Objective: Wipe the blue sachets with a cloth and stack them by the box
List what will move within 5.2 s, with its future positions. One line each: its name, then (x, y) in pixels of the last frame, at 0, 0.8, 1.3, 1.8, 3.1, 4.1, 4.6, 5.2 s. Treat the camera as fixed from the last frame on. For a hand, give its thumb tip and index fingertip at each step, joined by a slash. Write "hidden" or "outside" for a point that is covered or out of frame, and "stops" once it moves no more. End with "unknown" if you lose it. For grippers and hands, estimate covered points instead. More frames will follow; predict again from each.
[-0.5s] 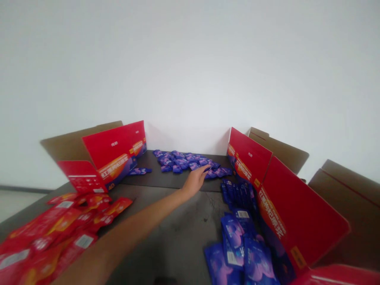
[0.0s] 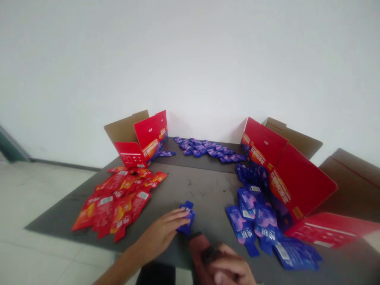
reddish-brown cloth with black trim: hidden (197, 229) (183, 196) (182, 197) (180, 204) (172, 229) (196, 214) (206, 242)
blue sachet: (186, 219) (175, 232) (174, 233) (173, 234) (173, 234) (176, 233) stops
left hand: (177, 227)/(195, 220) (168, 267)/(175, 252) (168, 267)/(175, 255) (166, 266)/(174, 255) (166, 264)/(174, 254) (167, 263)/(172, 260) (179, 222)/(178, 214) (185, 209)/(184, 210)

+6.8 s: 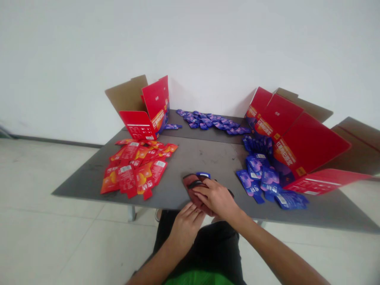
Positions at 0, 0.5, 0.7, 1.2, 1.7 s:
reddish-brown cloth with black trim: (197, 192) (200, 188) (202, 171) (201, 180) (201, 189)
blue sachet: (203, 177) (203, 187) (203, 191) (201, 196) hidden
right hand: (199, 186)/(195, 183) (199, 184)/(196, 181) (201, 172)/(199, 170) (200, 180)/(197, 177) (200, 187)/(197, 184)

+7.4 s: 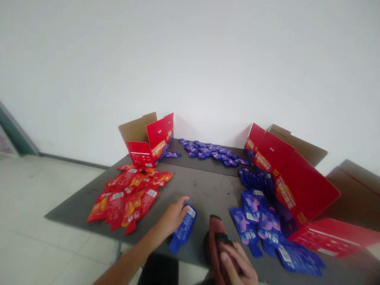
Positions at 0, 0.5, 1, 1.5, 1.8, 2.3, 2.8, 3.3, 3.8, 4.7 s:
reddish-brown cloth with black trim: (216, 248) (218, 249) (180, 225) (177, 228) (194, 200) (191, 203) (181, 216) (178, 224) (183, 217) (208, 220)
blue sachet: (183, 226) (186, 224) (193, 209) (191, 212) (183, 225) (181, 227) (172, 238) (191, 208) (176, 234) (188, 224)
left hand: (188, 206)/(190, 200) (188, 259)/(192, 238) (172, 263)/(183, 253) (171, 263)/(182, 254) (170, 261)/(182, 252) (172, 258)/(182, 253) (172, 257)/(181, 253) (172, 257)/(182, 253) (174, 258)/(182, 254) (185, 238)/(185, 222)
right hand: (222, 255)/(218, 246) (221, 243)/(220, 233) (181, 225)/(177, 219) (180, 222)/(176, 217) (191, 203)/(190, 198) (188, 207)/(187, 202) (182, 216)/(179, 210) (182, 218)/(179, 212) (182, 216)/(180, 211) (211, 220)/(209, 207)

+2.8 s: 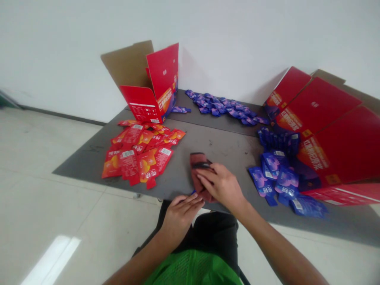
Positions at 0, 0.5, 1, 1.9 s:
reddish-brown cloth with black trim: (202, 175) (199, 182) (202, 175) (237, 181)
blue sachet: (195, 193) (211, 168) (198, 189) (209, 181)
left hand: (198, 209)/(205, 205) (198, 208)/(205, 204) (199, 209)/(205, 205) (208, 193)/(206, 180)
right hand: (203, 175)/(199, 170) (204, 177)/(199, 171) (203, 175)/(199, 170) (241, 181)/(238, 169)

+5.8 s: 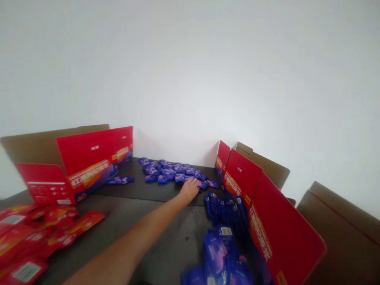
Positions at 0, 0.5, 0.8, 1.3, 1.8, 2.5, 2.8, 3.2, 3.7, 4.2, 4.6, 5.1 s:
reddish-brown cloth with black trim: hidden hidden hidden outside outside outside (100, 270) outside (91, 284) (92, 282) outside outside
blue sachet: (199, 184) (190, 185) (130, 240) outside outside outside outside outside outside outside outside outside
left hand: (202, 193)/(202, 188) (187, 184)/(189, 183) (137, 215)/(143, 220) outside/(99, 268) outside outside unknown

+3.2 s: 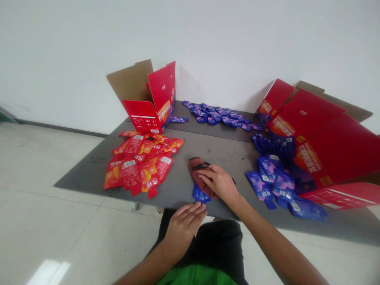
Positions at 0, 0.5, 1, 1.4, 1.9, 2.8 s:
reddish-brown cloth with black trim: (202, 176) (202, 168) (202, 167) (200, 178) (200, 174) (228, 177)
blue sachet: (201, 193) (201, 190) (201, 189) (199, 196) (200, 193) (203, 184)
left hand: (201, 220)/(208, 213) (201, 218)/(208, 213) (201, 218)/(208, 213) (200, 218)/(208, 213) (201, 218)/(208, 214) (212, 212)/(209, 197)
right hand: (202, 177)/(198, 173) (203, 172)/(200, 169) (202, 170)/(199, 167) (200, 178)/(196, 175) (200, 175)/(196, 172) (229, 175)/(227, 166)

